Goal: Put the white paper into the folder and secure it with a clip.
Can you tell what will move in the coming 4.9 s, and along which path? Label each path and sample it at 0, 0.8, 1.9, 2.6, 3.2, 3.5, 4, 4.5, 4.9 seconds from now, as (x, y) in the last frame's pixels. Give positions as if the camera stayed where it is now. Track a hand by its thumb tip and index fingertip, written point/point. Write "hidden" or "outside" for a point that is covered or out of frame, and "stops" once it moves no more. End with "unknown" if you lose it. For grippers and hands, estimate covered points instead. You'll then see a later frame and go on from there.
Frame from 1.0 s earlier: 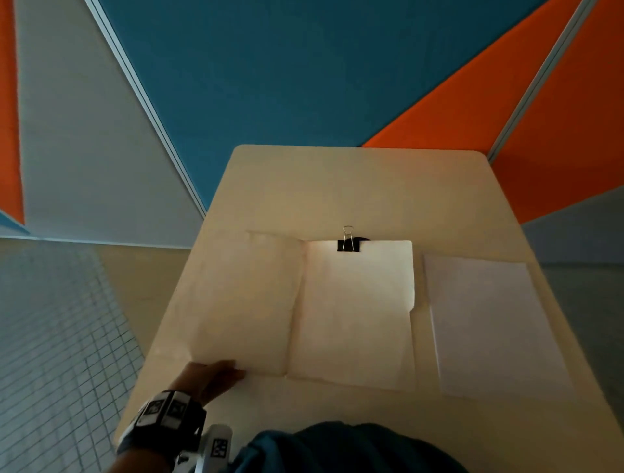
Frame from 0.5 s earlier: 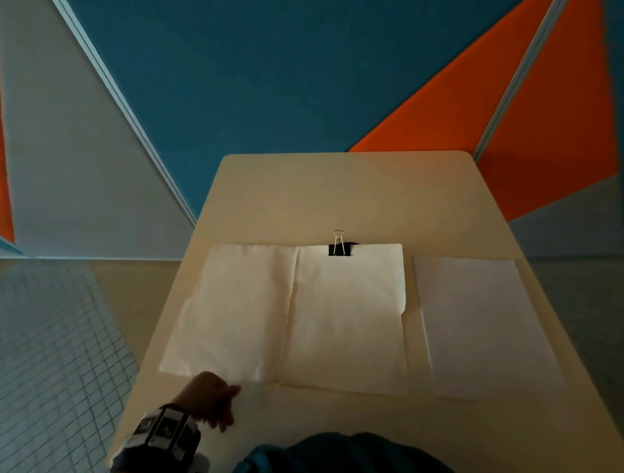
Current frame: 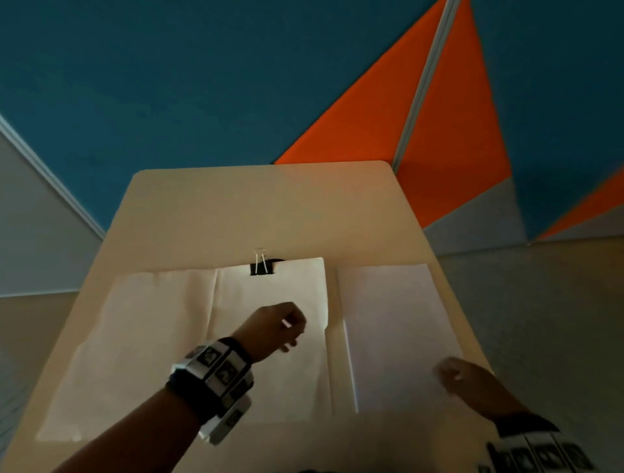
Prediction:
white paper stack: (398, 335) (395, 331) (270, 317) (259, 340) (264, 343) stops

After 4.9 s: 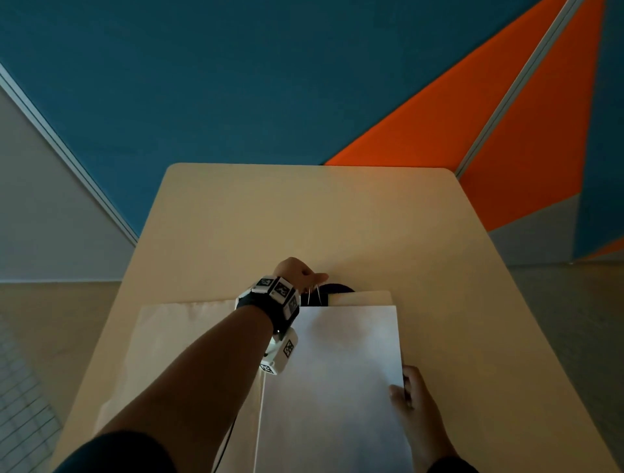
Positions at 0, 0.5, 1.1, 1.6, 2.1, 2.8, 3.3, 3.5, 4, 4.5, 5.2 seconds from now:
white paper stack: (332, 392) (337, 395) (333, 389) (332, 385) (334, 378) stops
black binder clip: (314, 298) (316, 300) (319, 301) (317, 302) (318, 304) (318, 304) (319, 305) (317, 304) (327, 305) stops
left hand: (326, 273)/(313, 287) (326, 272)/(314, 287) (328, 274)/(309, 290) (329, 277)/(309, 292) (329, 278)/(308, 291) (329, 278)/(311, 295) (318, 272)/(320, 292) (314, 267)/(325, 289) (331, 283)/(331, 282) (334, 343)/(330, 279) (325, 334)/(322, 319)
right hand: (388, 389)/(388, 375) (390, 395)/(386, 377) (387, 388)/(387, 372) (388, 384)/(383, 371) (387, 373)/(386, 359) (387, 369)/(386, 353) (380, 367)/(398, 349) (376, 347)/(384, 351) (382, 342)/(381, 330) (379, 340)/(377, 328) (380, 342)/(382, 336)

